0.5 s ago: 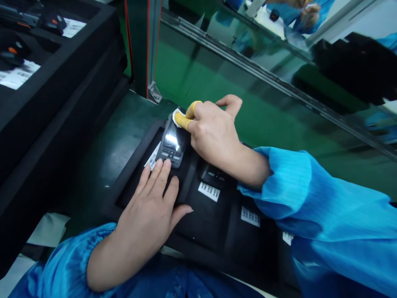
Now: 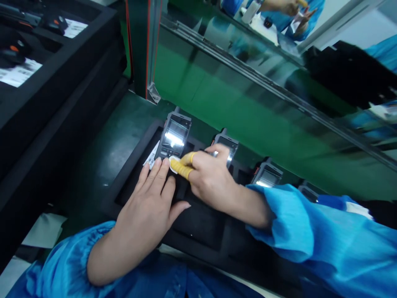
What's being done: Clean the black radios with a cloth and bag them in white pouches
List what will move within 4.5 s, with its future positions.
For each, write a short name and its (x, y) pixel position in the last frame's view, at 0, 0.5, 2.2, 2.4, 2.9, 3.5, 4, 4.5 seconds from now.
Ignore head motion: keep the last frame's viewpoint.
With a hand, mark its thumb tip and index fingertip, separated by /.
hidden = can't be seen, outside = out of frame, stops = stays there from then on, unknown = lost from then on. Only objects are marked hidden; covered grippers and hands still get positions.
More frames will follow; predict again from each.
small white cleaning cloth: (173, 162) (165, 163) outside (298, 183) (225, 138) (210, 163) (297, 225) outside
left hand: (186, 199)/(173, 178) (164, 187)/(167, 175) (216, 221)/(213, 205) (217, 217)/(213, 194) (217, 218)/(211, 193) (215, 217)/(211, 193) (212, 216)/(207, 200) (216, 219)/(209, 199)
right hand: (185, 162)/(178, 167) (178, 168)/(174, 174) (368, 271)/(342, 250) (301, 188)/(268, 173) (233, 142)/(215, 143) (223, 167)/(202, 167) (298, 224)/(269, 211) outside/(348, 286)

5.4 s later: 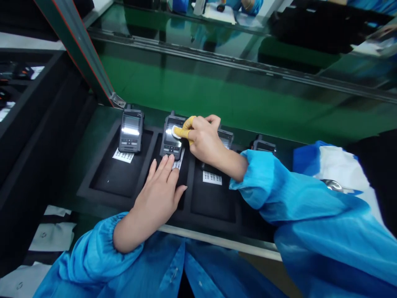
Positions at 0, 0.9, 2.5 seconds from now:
small white cleaning cloth: (176, 132) (321, 198) outside
left hand: (182, 183)/(178, 170) (178, 182)/(176, 176) outside/(315, 202)
right hand: (187, 133)/(177, 138) (315, 209)/(300, 198) outside

